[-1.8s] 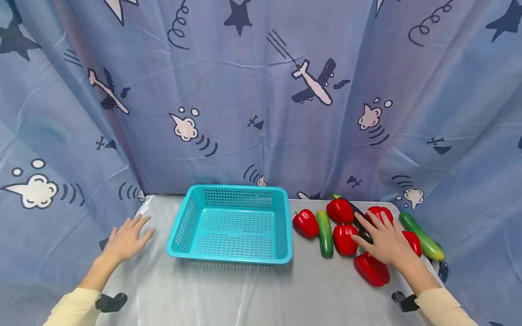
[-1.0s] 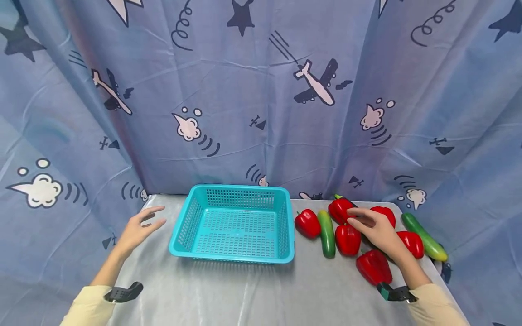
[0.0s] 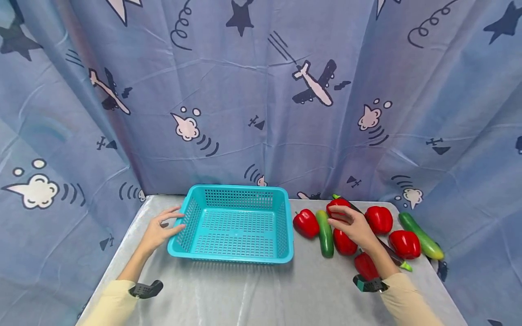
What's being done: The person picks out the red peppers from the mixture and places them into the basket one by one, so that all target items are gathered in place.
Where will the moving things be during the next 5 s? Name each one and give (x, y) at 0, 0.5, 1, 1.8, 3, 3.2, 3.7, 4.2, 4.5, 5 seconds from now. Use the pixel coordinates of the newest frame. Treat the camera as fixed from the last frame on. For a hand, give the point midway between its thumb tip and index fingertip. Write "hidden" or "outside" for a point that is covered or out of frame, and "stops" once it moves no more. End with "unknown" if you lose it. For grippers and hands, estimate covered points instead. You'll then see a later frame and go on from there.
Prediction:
red bell pepper: (306, 224) (306, 224) (306, 224) (306, 224) (307, 222) (309, 220) (314, 217) (308, 211) (302, 207) (289, 202)
right hand: (338, 214) (328, 212) (321, 210) (311, 213) (313, 212) (317, 210) (324, 204) (318, 200) (312, 199) (298, 195)

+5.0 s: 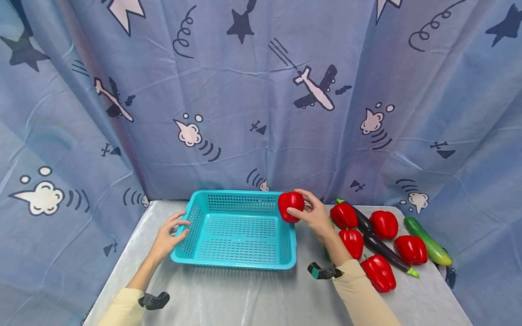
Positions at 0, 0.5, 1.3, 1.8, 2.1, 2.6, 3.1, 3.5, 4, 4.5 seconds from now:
red bell pepper: (291, 206) (272, 208) (247, 209) (241, 209) (236, 214) (233, 219) stops
right hand: (301, 199) (281, 201) (258, 200) (249, 203) (245, 207) (241, 212) (242, 213) (243, 215) (242, 216) (244, 208)

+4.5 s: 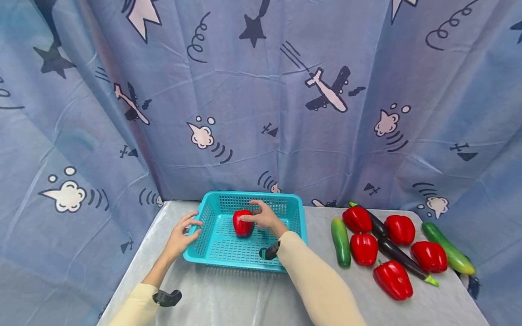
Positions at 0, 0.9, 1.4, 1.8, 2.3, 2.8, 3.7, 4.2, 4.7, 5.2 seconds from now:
right hand: (255, 209) (271, 202) (292, 204) (312, 208) (335, 217) (355, 223) (377, 229) (375, 236) (373, 241) (369, 243)

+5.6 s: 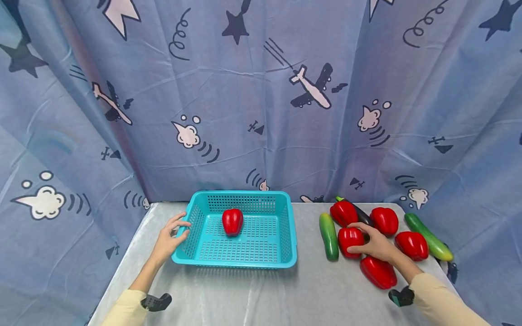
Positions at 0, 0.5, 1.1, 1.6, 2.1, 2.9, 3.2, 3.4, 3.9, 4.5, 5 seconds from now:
red bell pepper: (352, 243) (351, 242) (355, 229) (350, 222) (332, 218) (298, 210) (285, 208) (276, 207) (264, 206) (255, 208) (254, 213)
right hand: (356, 237) (356, 236) (363, 222) (360, 215) (344, 210) (307, 209) (294, 205) (286, 204) (275, 202) (266, 203) (264, 208)

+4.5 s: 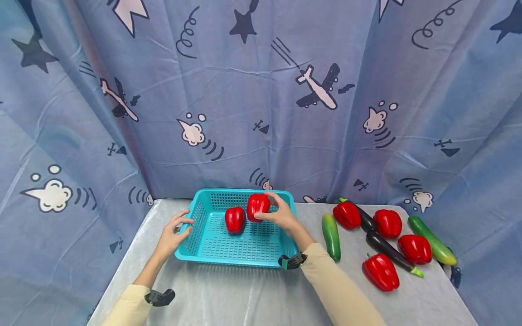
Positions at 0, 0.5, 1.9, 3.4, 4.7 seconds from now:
red bell pepper: (259, 207) (257, 212) (256, 220) (254, 224) (254, 224)
right hand: (269, 203) (267, 207) (265, 215) (274, 200) (331, 214)

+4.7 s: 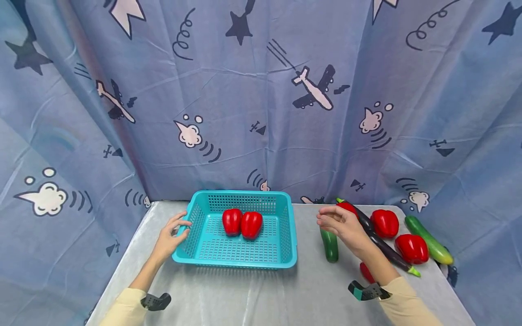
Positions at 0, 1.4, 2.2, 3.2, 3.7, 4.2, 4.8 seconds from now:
red bell pepper: (374, 273) (374, 273) (378, 272) (367, 261) (358, 247) (342, 240) (330, 223)
right hand: (328, 215) (383, 243) (380, 259) (369, 248) (359, 235) (345, 230) (334, 220)

